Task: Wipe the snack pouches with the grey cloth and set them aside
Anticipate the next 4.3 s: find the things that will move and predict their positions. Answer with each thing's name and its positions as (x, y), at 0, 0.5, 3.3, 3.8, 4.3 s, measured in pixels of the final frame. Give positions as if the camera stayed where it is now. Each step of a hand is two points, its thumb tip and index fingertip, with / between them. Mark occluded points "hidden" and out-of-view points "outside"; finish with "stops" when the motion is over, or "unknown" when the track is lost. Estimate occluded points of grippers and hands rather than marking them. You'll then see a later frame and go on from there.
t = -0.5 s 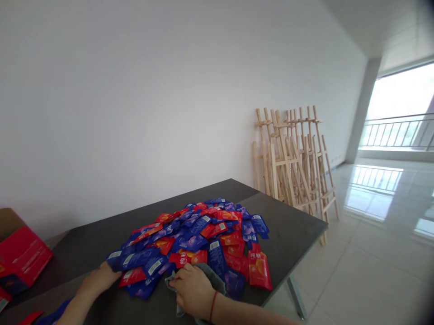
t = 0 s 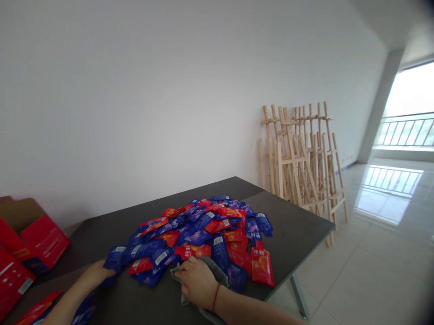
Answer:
blue snack pouch: (115, 262) (147, 321) (165, 301) (135, 302) (105, 304)
left hand: (112, 262)/(108, 271) (132, 310)/(136, 311) unknown
right hand: (179, 287)/(174, 278) (182, 281)/(174, 274) (177, 306)/(171, 303) (180, 295)/(173, 289) (180, 294)/(173, 288)

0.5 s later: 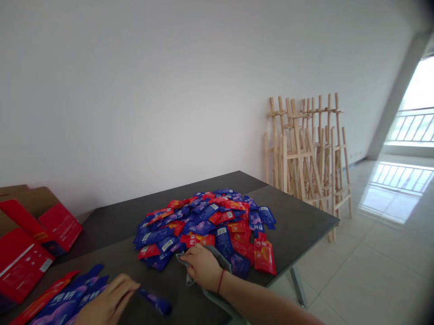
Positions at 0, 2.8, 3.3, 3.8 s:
blue snack pouch: (155, 301) (171, 284) (144, 285) (117, 285)
right hand: (187, 267)/(179, 261) (183, 289)/(177, 286) (186, 279)/(178, 274) (185, 279)/(178, 273)

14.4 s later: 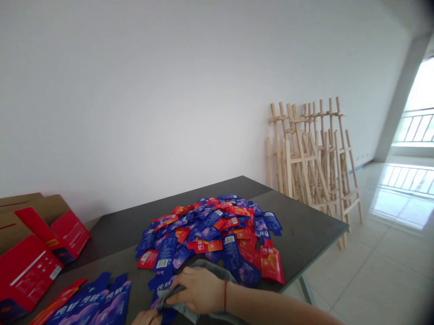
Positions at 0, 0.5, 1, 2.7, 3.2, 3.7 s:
grey cloth: (200, 284) (208, 276) (209, 277) (208, 280) (201, 282) (203, 281)
blue snack pouch: (163, 294) hidden hidden (116, 306) stops
blue snack pouch: (166, 254) (166, 254) (166, 254) (172, 295) (169, 288) (170, 289)
right hand: (182, 301)/(170, 297) (185, 292)/(178, 288) (185, 293)/(178, 289) (179, 286)/(172, 284) (181, 303)/(171, 308) (183, 295)/(173, 300)

